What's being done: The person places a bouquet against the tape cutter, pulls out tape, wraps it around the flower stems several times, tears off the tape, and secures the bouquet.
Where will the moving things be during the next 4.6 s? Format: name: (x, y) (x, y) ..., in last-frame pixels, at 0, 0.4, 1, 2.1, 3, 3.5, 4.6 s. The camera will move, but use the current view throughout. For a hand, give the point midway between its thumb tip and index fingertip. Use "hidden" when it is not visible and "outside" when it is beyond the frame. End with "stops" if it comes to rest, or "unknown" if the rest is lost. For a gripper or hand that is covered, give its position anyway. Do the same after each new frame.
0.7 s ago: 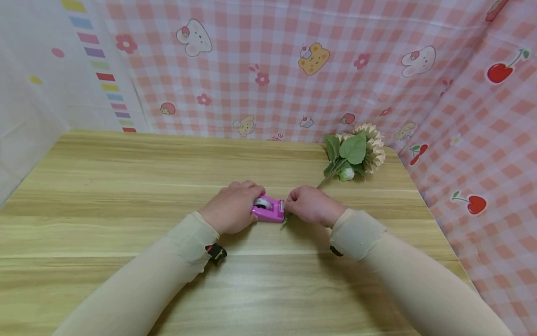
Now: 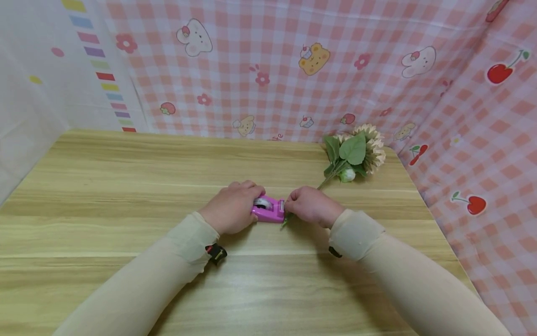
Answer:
artificial flower bouquet: (345, 163) (345, 164) (346, 164) (348, 165) (351, 165) (343, 167) (309, 169)
right hand: (284, 208) (284, 209) (286, 209) (289, 215) (290, 210) (294, 220) (295, 242)

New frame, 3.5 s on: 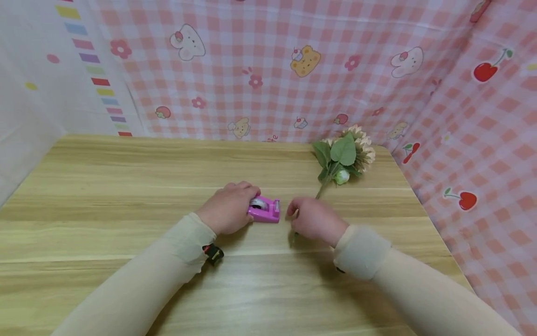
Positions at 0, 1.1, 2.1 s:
artificial flower bouquet: (336, 166) (303, 169) (288, 164)
right hand: (290, 220) (290, 241) (290, 239)

